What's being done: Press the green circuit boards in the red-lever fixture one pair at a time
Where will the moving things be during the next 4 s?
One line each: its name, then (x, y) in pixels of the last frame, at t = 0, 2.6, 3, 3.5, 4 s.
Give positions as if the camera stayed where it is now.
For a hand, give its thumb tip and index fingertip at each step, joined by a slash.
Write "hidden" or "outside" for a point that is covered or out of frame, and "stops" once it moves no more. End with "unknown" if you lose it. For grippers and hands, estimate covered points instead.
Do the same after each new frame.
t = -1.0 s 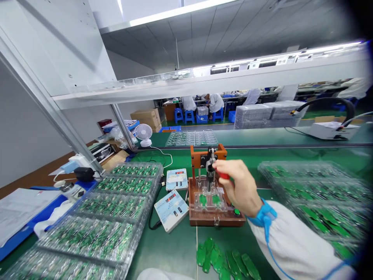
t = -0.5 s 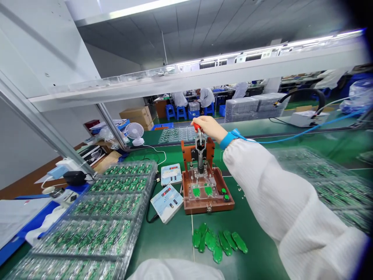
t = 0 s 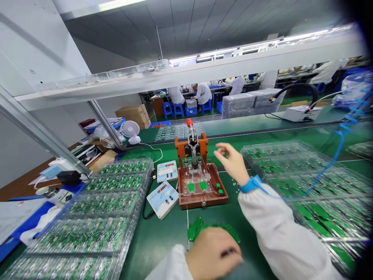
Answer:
green oval circuit board: (234, 234) (234, 234) (234, 234) (233, 229) (206, 187)
left hand: (228, 237)/(228, 241) (203, 210)/(204, 213) (196, 215)/(199, 216) (191, 239)/(195, 231) (190, 241)/(193, 234)
right hand: (214, 152)/(213, 148) (343, 221)/(358, 238) (235, 242)/(227, 226) (236, 237)/(231, 227) (206, 192)/(204, 187)

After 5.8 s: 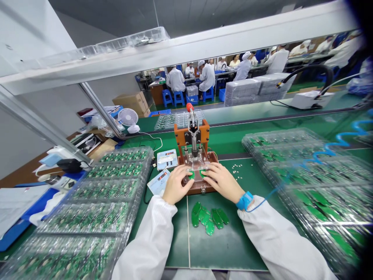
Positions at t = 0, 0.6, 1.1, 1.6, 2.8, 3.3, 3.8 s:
red-handled fixture lever: (189, 107) (189, 107) (191, 132) (194, 142) stops
left hand: (193, 180)/(193, 176) (209, 211)/(213, 199) (208, 209)/(212, 202) (208, 206)/(212, 201) (173, 189)/(172, 164) (167, 191)/(167, 164) (166, 192)/(167, 164)
right hand: (204, 178)/(200, 175) (197, 104)/(195, 103) (197, 134)/(182, 115) (202, 162)/(192, 151) (199, 163)/(194, 149) stops

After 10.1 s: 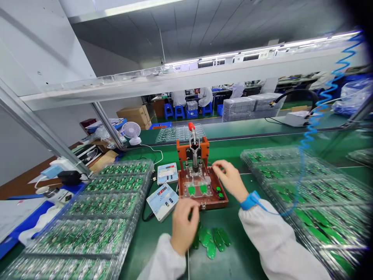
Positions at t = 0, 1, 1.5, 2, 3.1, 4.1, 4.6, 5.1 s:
green oval circuit board: (203, 189) (235, 224) (356, 226) hidden hidden hidden hidden hidden
green oval circuit board: hidden hidden hidden hidden (196, 226) (191, 189) stops
green oval circuit board: (224, 236) (224, 236) (224, 236) (224, 236) (216, 203) (203, 189) stops
left hand: (197, 207)/(201, 208) (195, 210)/(189, 200) unknown
right hand: (214, 165)/(211, 165) (229, 218)/(225, 215) (354, 220)/(347, 218) (328, 198)/(352, 212) (216, 209)/(212, 201) (204, 193)/(201, 191) stops

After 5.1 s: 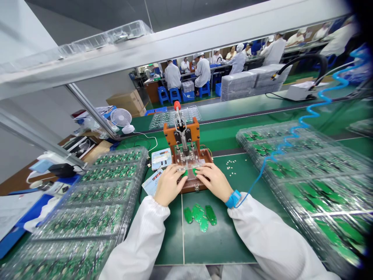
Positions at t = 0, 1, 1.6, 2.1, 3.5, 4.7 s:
red-handled fixture lever: (177, 106) (177, 106) (176, 106) (173, 141) (181, 143) (182, 144)
left hand: (186, 176)/(186, 172) (187, 186)/(191, 183) (207, 206)/(212, 201) (209, 206)/(213, 201) (206, 205)/(201, 207) (167, 188)/(166, 162)
right hand: (197, 175)/(193, 173) (205, 170)/(202, 172) (170, 86)/(171, 101) (180, 147)/(162, 133) (184, 163)/(175, 150) (184, 163)/(175, 150)

